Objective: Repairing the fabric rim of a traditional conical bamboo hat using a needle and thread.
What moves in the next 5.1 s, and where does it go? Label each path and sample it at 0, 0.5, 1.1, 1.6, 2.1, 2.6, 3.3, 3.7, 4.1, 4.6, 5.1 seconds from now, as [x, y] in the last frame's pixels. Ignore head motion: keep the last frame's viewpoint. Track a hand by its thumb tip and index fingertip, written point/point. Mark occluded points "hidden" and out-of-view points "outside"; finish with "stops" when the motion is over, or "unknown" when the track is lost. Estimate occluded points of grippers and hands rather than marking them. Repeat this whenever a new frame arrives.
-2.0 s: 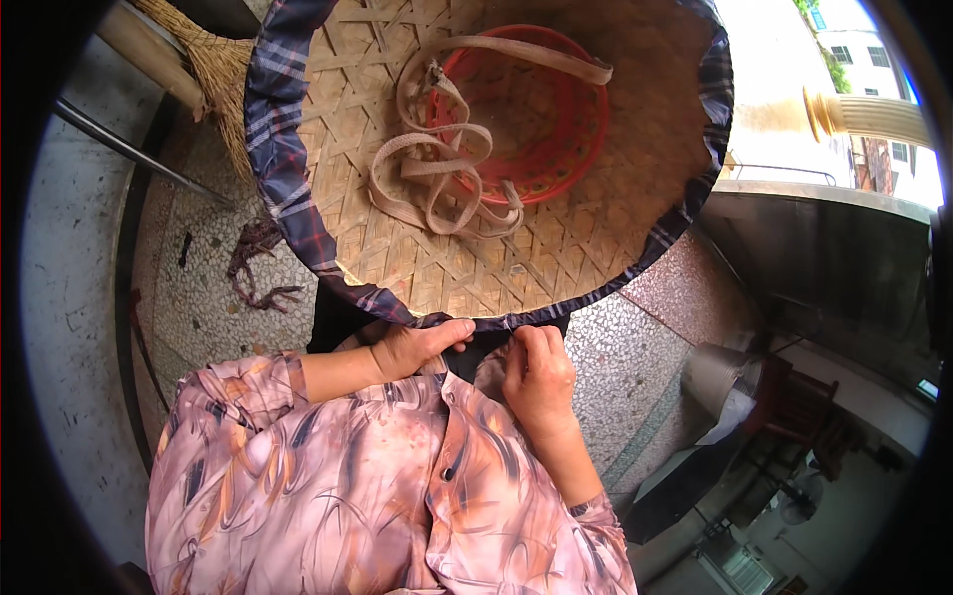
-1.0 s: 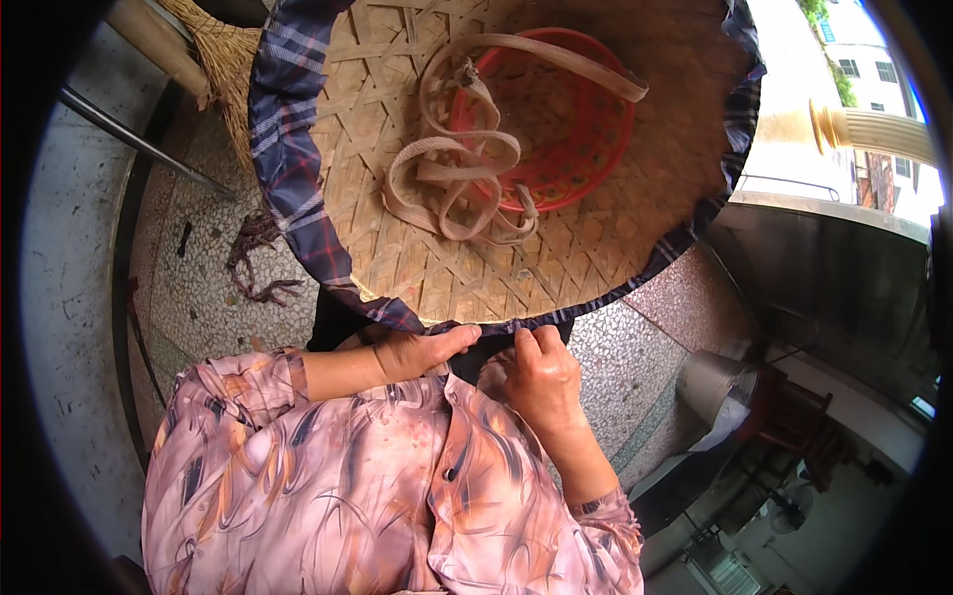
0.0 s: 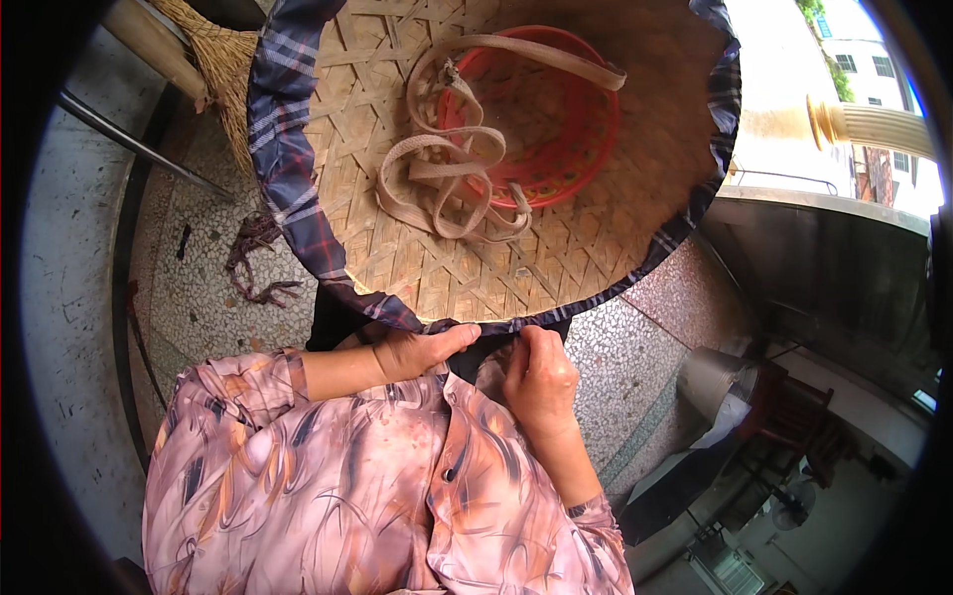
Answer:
conical bamboo hat with plaid fabric rim: [499, 128] [496, 129] [501, 129] [509, 126] [506, 127] [501, 127] [527, 129] [546, 129] [523, 127] [516, 127] [508, 132]
sewing needle with thread: hidden hidden hidden hidden hidden hidden hidden hidden [486, 268] [448, 255] [509, 321]
left hand: [471, 331]/[471, 342] [469, 332]/[469, 345] [474, 335]/[473, 347] [476, 340]/[483, 334] [473, 335]/[475, 343] [473, 334]/[468, 343] [482, 333]/[489, 320] [481, 336]/[490, 327] [475, 330]/[481, 314] [470, 325]/[464, 331] [475, 335]/[473, 333]
right hand: [524, 343]/[526, 332] [527, 349]/[528, 337] [522, 347]/[521, 332] [518, 347]/[516, 326] [515, 335]/[522, 320] [515, 343]/[519, 340] [512, 309]/[518, 305] [506, 306]/[519, 303] [511, 251]/[504, 256] [462, 266]/[455, 266] [527, 332]/[522, 320]

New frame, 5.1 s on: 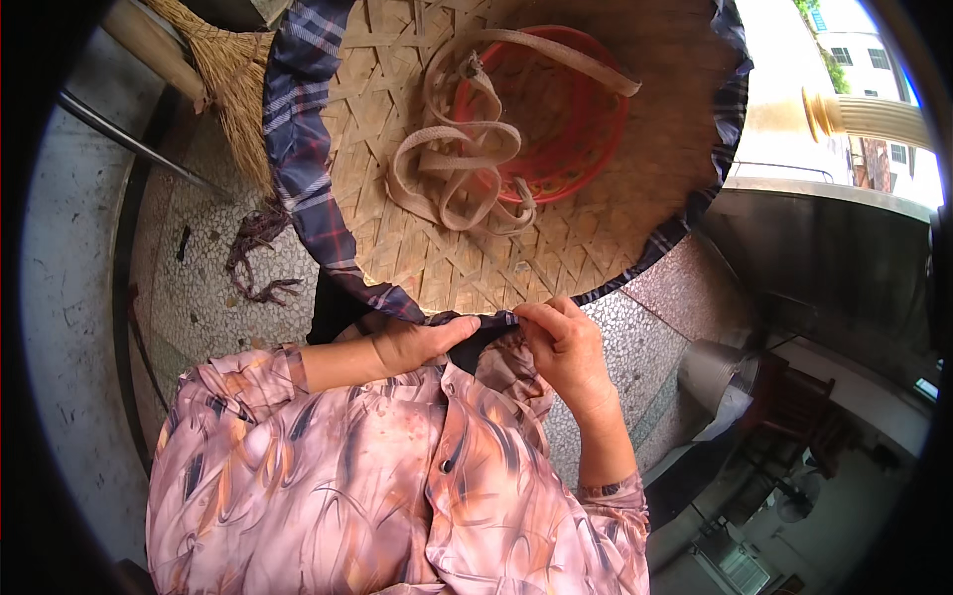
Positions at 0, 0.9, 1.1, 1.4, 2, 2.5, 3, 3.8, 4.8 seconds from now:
conical bamboo hat with plaid fabric rim: [506, 126] [509, 131] [515, 130] [525, 131] [522, 131] [523, 131] [521, 129] [530, 131] [528, 134]
sewing needle with thread: [511, 312] [513, 288] [501, 289] [491, 295] [484, 305] [473, 302] hidden hidden [474, 320]
left hand: [477, 327]/[475, 326] [449, 318]/[440, 328] [444, 355]/[426, 340] [456, 329]/[466, 311] [462, 323]/[471, 314] [458, 322]/[465, 313] [460, 317]/[463, 308] [440, 340]/[451, 324] [454, 308]/[458, 325]
right hand: [529, 323]/[524, 311] [524, 291]/[518, 288] [514, 293]/[508, 290] [510, 299]/[500, 292] [507, 302]/[497, 297] [490, 301]/[484, 300] [495, 314]/[484, 306] [482, 322]/[481, 315] [487, 329]/[487, 322]

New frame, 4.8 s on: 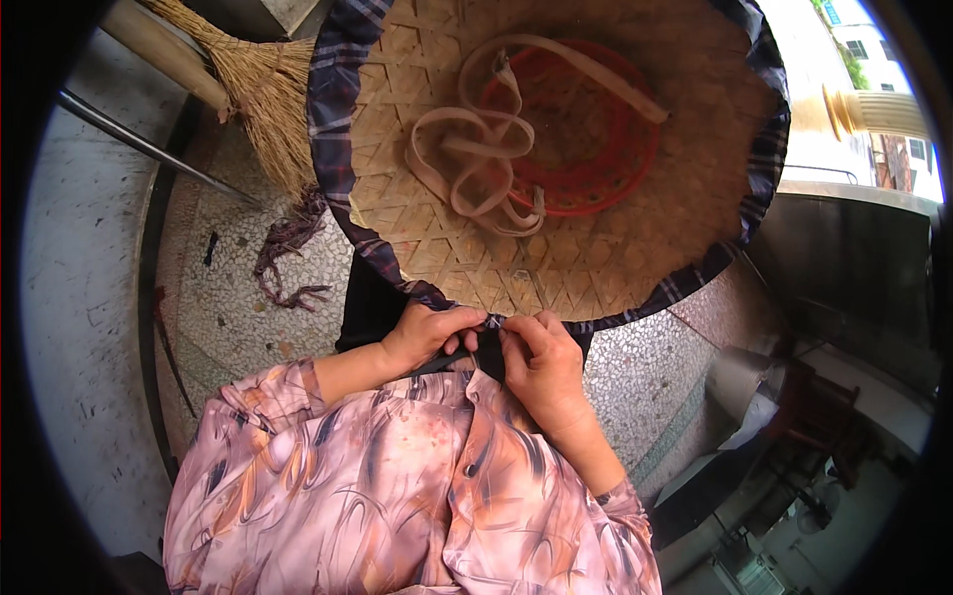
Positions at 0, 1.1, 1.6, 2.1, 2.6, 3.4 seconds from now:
conical bamboo hat with plaid fabric rim: [548, 137] [551, 139] [545, 138] [544, 137] [547, 138] [571, 129]
left hand: [478, 312]/[481, 329] [470, 311]/[472, 328] [474, 315]/[479, 332] [476, 316]/[480, 334] [489, 321]/[498, 334] [515, 311]/[522, 321]
right hand: [510, 333]/[510, 326] [500, 330]/[500, 326] [504, 333]/[504, 329] [502, 338]/[505, 338] [511, 340]/[519, 329] [540, 345]/[545, 334]

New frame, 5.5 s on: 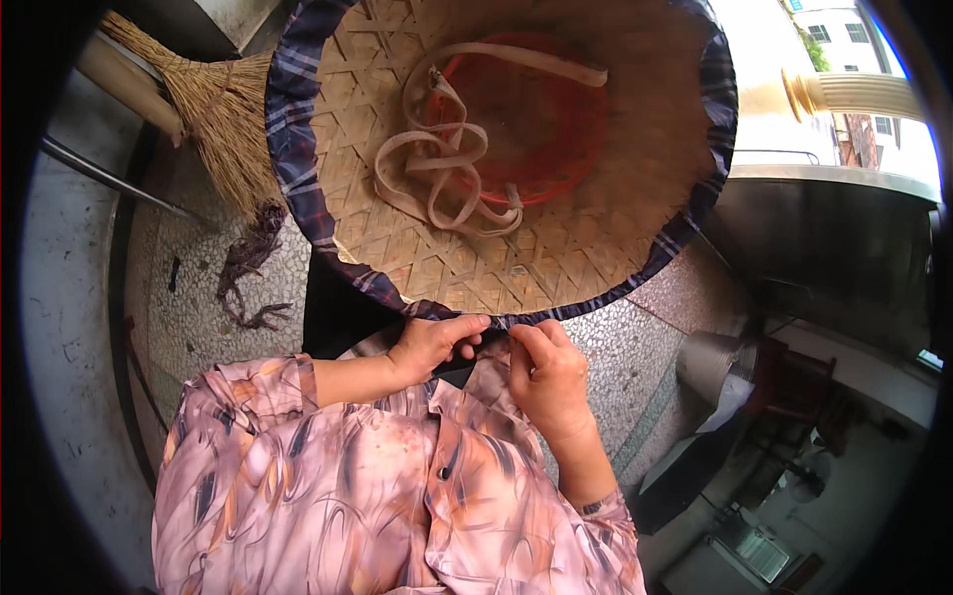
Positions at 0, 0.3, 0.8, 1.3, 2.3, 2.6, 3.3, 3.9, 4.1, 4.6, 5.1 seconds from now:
conical bamboo hat with plaid fabric rim: [502, 129] [505, 133] [504, 134] [506, 133] [517, 135] [524, 132] [524, 126] [519, 125] [527, 123] [538, 126] [547, 120]
left hand: [480, 317]/[482, 332] [474, 329]/[480, 330] [475, 331]/[488, 328] [476, 331]/[484, 337] [475, 331]/[478, 333] [476, 324]/[481, 324] [481, 320]/[483, 325] [481, 320]/[482, 325] [482, 321]/[482, 325] [481, 319]/[475, 328] [487, 312]/[485, 303]
right hand: [516, 344]/[515, 334] [511, 345]/[510, 335] [511, 344]/[509, 335] [502, 346]/[502, 343] [497, 343]/[501, 334] [502, 327]/[507, 325] [507, 337]/[512, 330] [510, 330]/[521, 319] [508, 333]/[515, 322] [497, 331]/[505, 323] [499, 312]/[504, 308]

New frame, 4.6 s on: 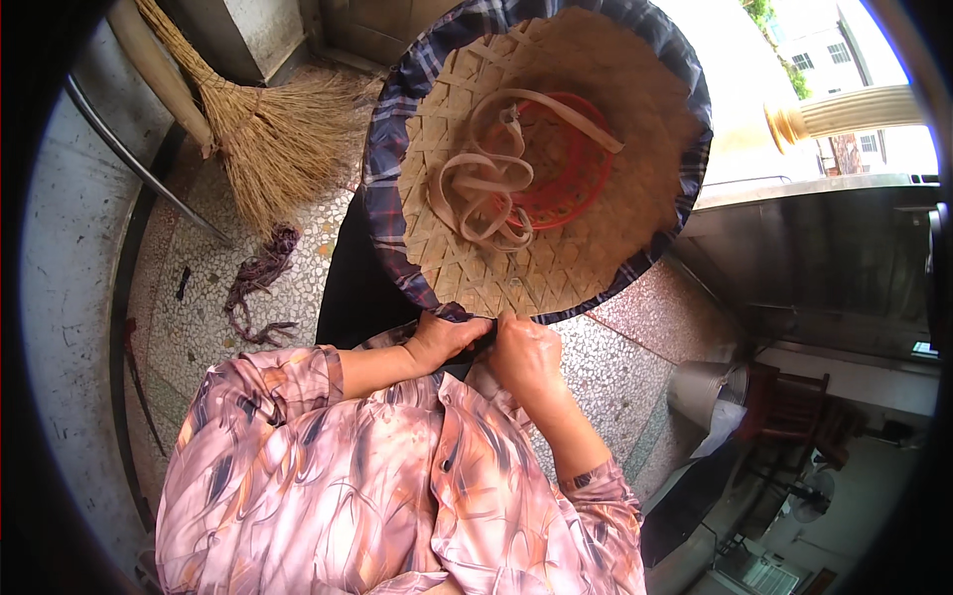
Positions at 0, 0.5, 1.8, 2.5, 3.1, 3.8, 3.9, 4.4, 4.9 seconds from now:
conical bamboo hat with plaid fabric rim: [536, 162] [544, 157] [525, 157] [542, 163] [552, 165] [557, 169] stops
left hand: [487, 327]/[481, 337] [493, 319]/[491, 312] [481, 319]/[482, 328] [481, 319]/[475, 331] [481, 323]/[478, 325] [482, 321]/[475, 333] [479, 320]/[477, 333] [479, 327]/[477, 330] [478, 326]/[477, 324]
right hand: [500, 339]/[508, 333] [503, 320]/[507, 318] [521, 333]/[526, 331] [513, 331]/[518, 321] [493, 327]/[504, 319] [493, 319]/[501, 311] [492, 319]/[500, 312] [495, 320]/[500, 315] [500, 324]/[503, 318]

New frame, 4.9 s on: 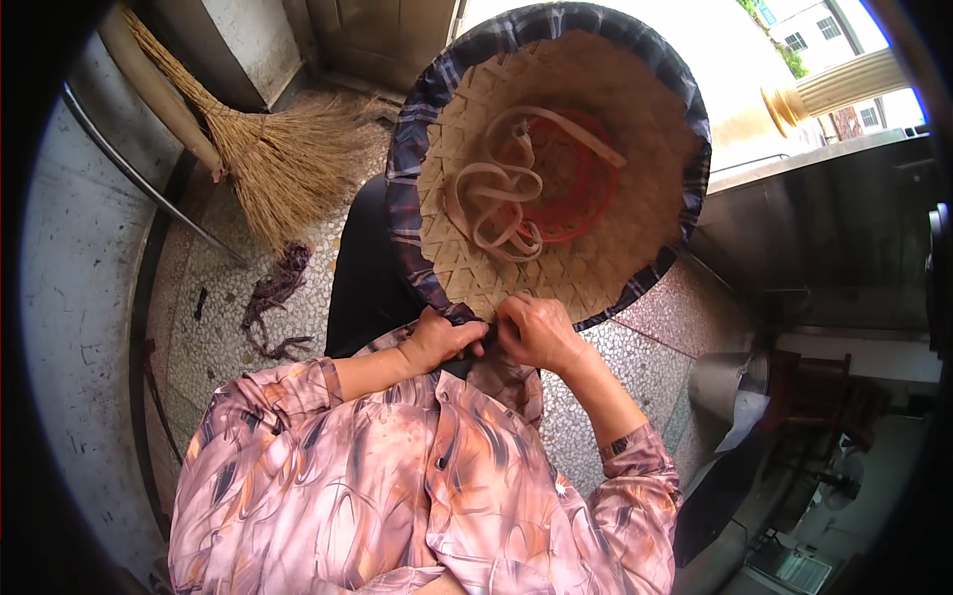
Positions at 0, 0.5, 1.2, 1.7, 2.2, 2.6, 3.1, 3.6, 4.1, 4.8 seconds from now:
sewing needle with thread: hidden [531, 272] [517, 332] [508, 336] [508, 337] [508, 338] [504, 336] hidden hidden hidden
right hand: [505, 325]/[508, 319] [540, 279]/[536, 283] [528, 339]/[526, 330] [524, 345]/[521, 340] [520, 349]/[518, 341] [517, 351]/[517, 347] [509, 354]/[510, 349] [517, 350]/[518, 343] stops

